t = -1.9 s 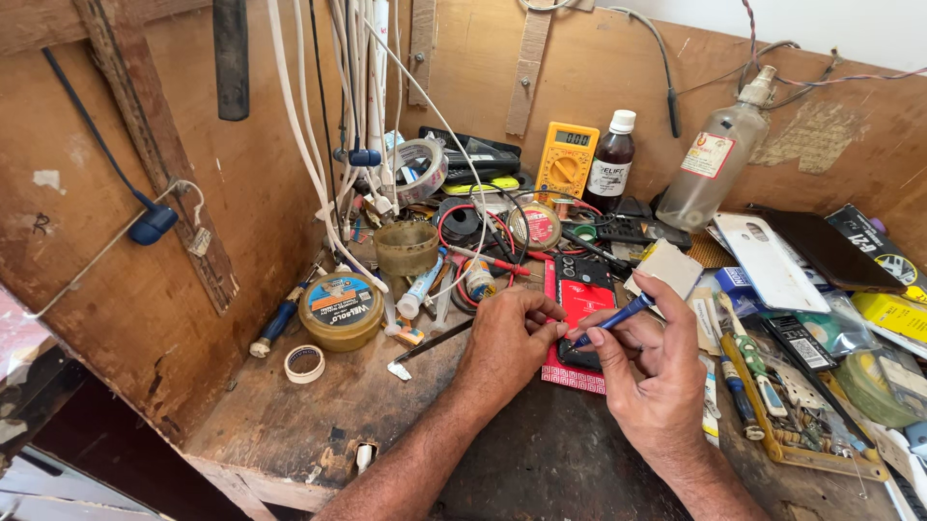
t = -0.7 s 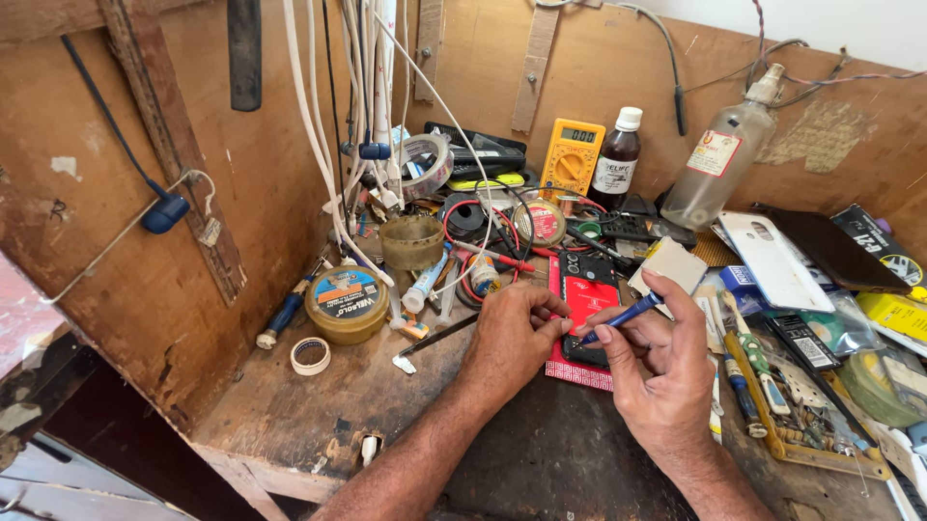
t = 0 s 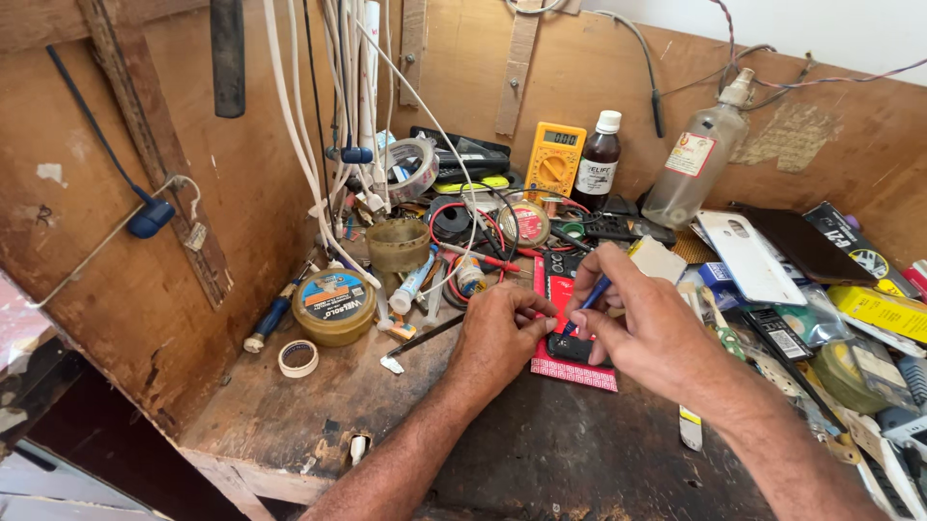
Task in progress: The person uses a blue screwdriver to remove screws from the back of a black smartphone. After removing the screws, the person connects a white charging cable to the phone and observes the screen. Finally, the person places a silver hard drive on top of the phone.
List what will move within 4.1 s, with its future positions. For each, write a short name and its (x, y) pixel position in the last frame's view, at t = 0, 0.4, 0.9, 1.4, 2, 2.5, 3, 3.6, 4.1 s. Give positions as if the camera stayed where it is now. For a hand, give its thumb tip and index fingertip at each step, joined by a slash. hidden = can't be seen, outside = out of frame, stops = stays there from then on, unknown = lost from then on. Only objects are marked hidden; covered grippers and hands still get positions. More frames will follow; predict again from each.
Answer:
blue screwdriver: (587, 304) (581, 299) (575, 312) (580, 305) (576, 323) (589, 313) (580, 312) (588, 316) (597, 312)
black smartphone with red battery: (568, 304) (565, 299) (570, 303) (568, 299) (569, 298) (576, 306) (571, 307) (576, 302) (587, 312)
left hand: (554, 322)/(552, 310) (554, 323)/(550, 312) (551, 323)/(549, 312) (561, 322)/(547, 313) (558, 325)/(552, 313) (557, 324)/(555, 312) (557, 325)/(553, 313) (565, 320)/(555, 310) (563, 325)/(579, 301)
right hand: (569, 314)/(578, 293) (561, 308)/(582, 293) (571, 300)/(592, 283) (566, 316)/(586, 284) (579, 310)/(597, 294) (585, 324)/(588, 290) (591, 326)/(574, 298) (585, 319)/(598, 308) (579, 343)/(583, 306)

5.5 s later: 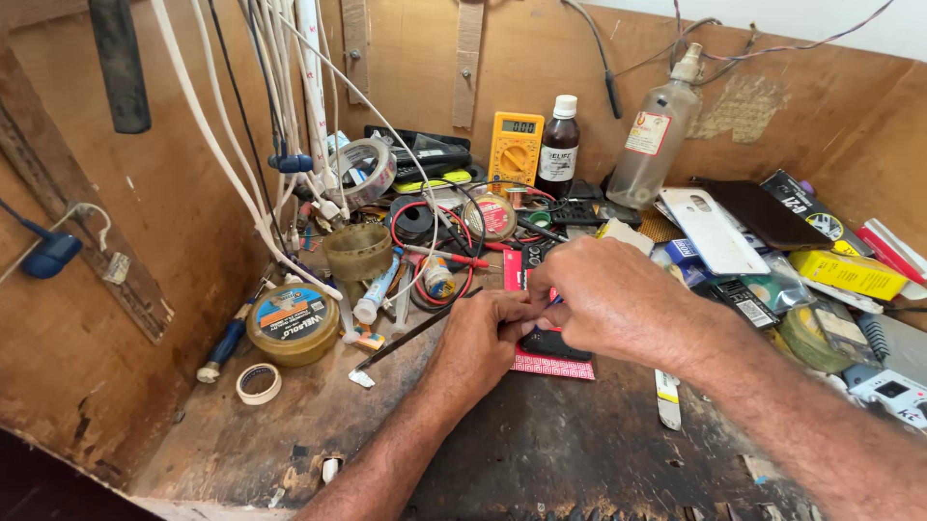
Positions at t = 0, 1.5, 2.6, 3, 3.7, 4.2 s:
blue screwdriver: (553, 302) (546, 289) (622, 312) (609, 322) (601, 321) (596, 334)
left hand: (528, 327)/(539, 307) (520, 328)/(537, 306) (575, 366)/(581, 328) (537, 336)/(556, 301) (550, 349)/(547, 297) (548, 346)/(544, 298)
right hand: (554, 322)/(541, 301) (529, 305)/(539, 277) (617, 327)/(623, 316) (596, 335)/(605, 325) (583, 338)/(591, 333) (583, 350)/(591, 344)

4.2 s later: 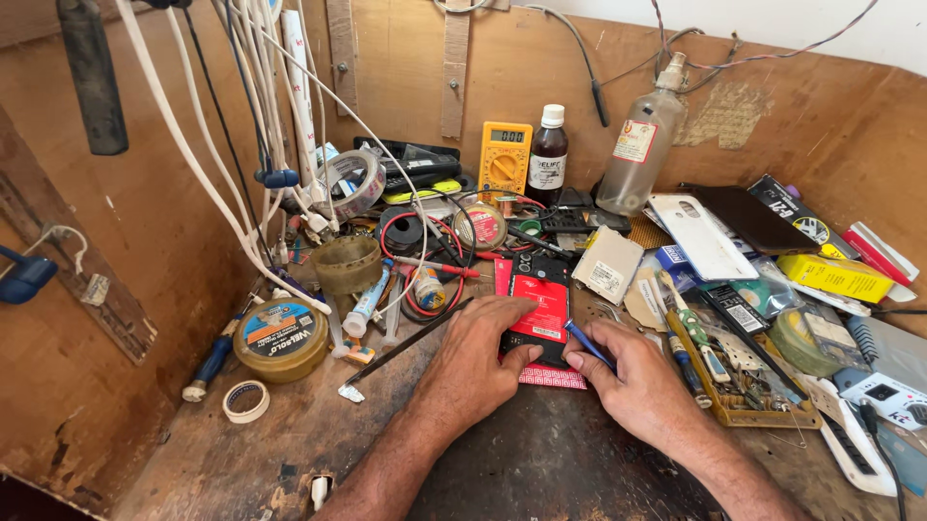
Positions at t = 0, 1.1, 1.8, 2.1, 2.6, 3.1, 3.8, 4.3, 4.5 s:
blue screwdriver: (585, 342) (590, 343) (581, 347) (591, 325) (630, 319) (637, 326) (629, 328) stops
left hand: (536, 355)/(531, 307) (536, 354)/(530, 309) (535, 354)/(529, 309) (536, 354)/(531, 311) (542, 358)/(543, 322) stops
right hand: (572, 358)/(580, 352) (572, 361)/(578, 358) (567, 362)/(581, 361) (579, 341)/(583, 344) (626, 315)/(631, 304) (635, 324)/(662, 286) stops

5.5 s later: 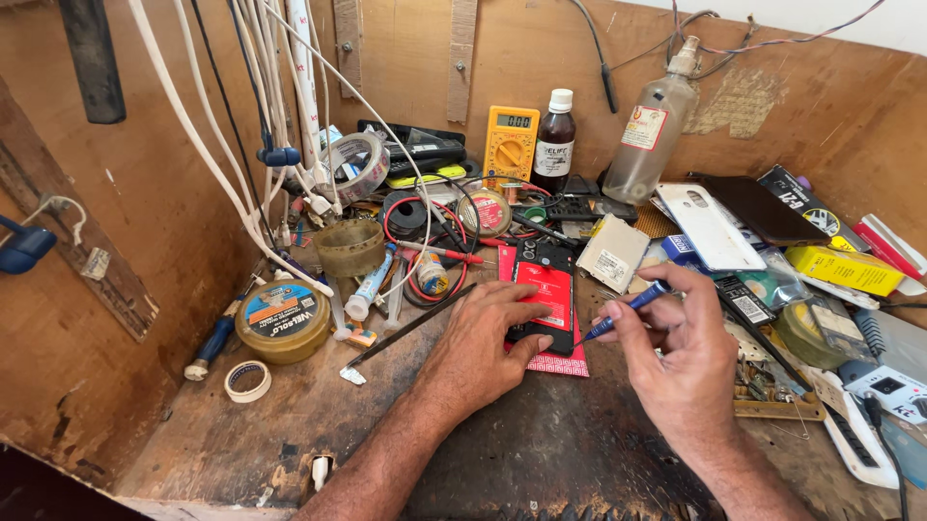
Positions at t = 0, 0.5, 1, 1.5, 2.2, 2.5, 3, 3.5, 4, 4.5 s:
blue screwdriver: (624, 310) (612, 301) (610, 300) (609, 301) (601, 306) (598, 310) (600, 314) (597, 315) (600, 318) (608, 316)
right hand: (618, 307)/(646, 269) (593, 309)/(606, 282) (583, 306)/(605, 285) (596, 307)/(620, 288) (583, 322)/(597, 289) (590, 322)/(600, 295) (590, 326)/(613, 300) (584, 319)/(609, 300) (587, 323)/(611, 302) (584, 338)/(607, 304)

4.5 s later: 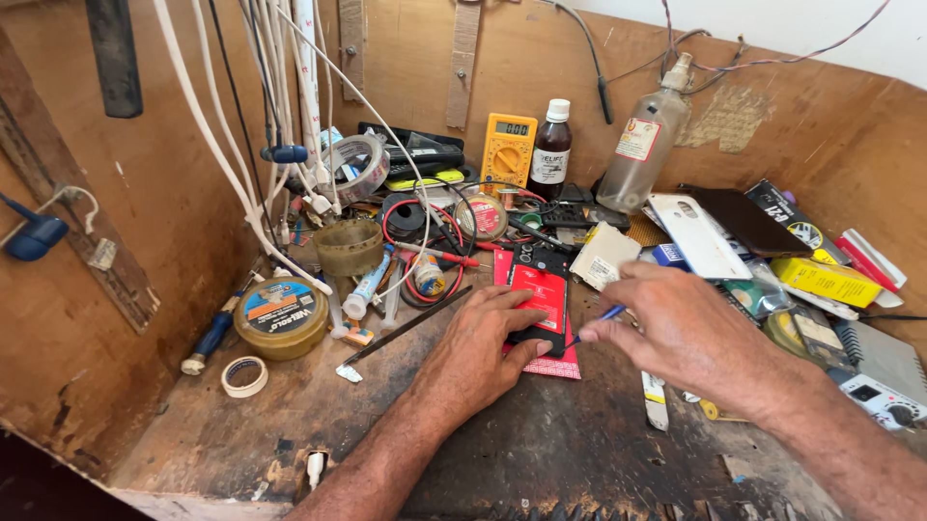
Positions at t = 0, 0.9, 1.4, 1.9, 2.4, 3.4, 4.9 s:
blue screwdriver: (604, 318) (598, 316) (596, 322) (589, 319) (587, 319) (619, 344) (661, 384)
black smartphone with red battery: (537, 300) (534, 299) (535, 296) (535, 295) (534, 294) (538, 299) (510, 249)
white charging cable: (316, 465) (316, 465) (316, 465) (316, 465) (316, 465) (316, 465) outside
left hand: (546, 351)/(540, 314) (541, 348)/(539, 313) (541, 344)/(540, 309) (541, 345)/(540, 310) (540, 343)/(539, 310) (519, 301)/(504, 280) (489, 255)/(494, 246)
right hand: (581, 339)/(603, 306) (579, 331)/(590, 300) (581, 338)/(593, 305) (580, 337)/(582, 314) (579, 336)/(576, 314) (629, 351)/(640, 344) (607, 409)/(614, 405)

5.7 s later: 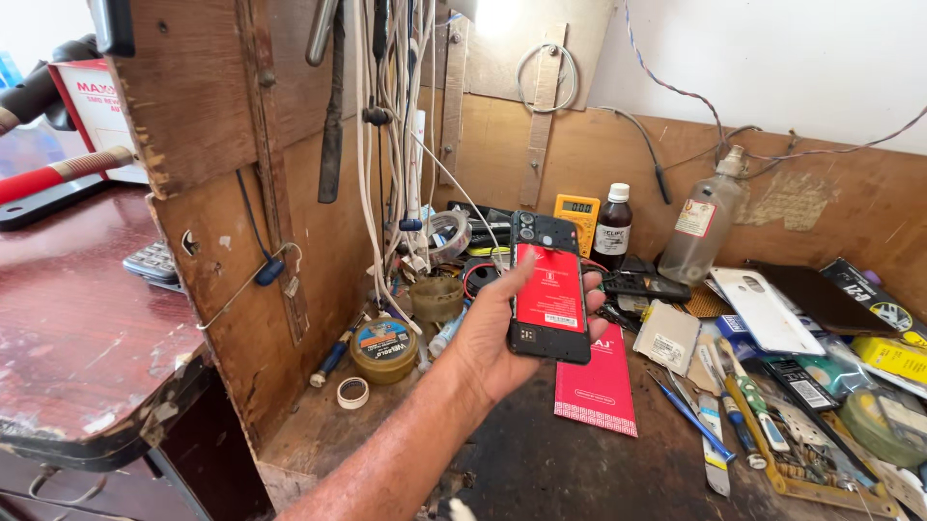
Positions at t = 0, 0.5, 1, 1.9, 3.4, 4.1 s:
black smartphone with red battery: (547, 287) (556, 296) (556, 285) (563, 306) (562, 301) (580, 305)
white charging cable: (461, 509) (650, 360) (619, 336) (615, 343) (604, 356) hidden
left hand: (524, 248)/(575, 260) (517, 259)/(559, 268) (538, 246)/(559, 265) (536, 269)/(574, 277) (541, 257)/(570, 273) (570, 265)/(579, 287)
right hand: (603, 448)/(603, 446) (664, 368)/(641, 369) (627, 343)/(627, 326) (624, 346)/(625, 339) (611, 357)/(609, 355) (618, 354)/(622, 335)

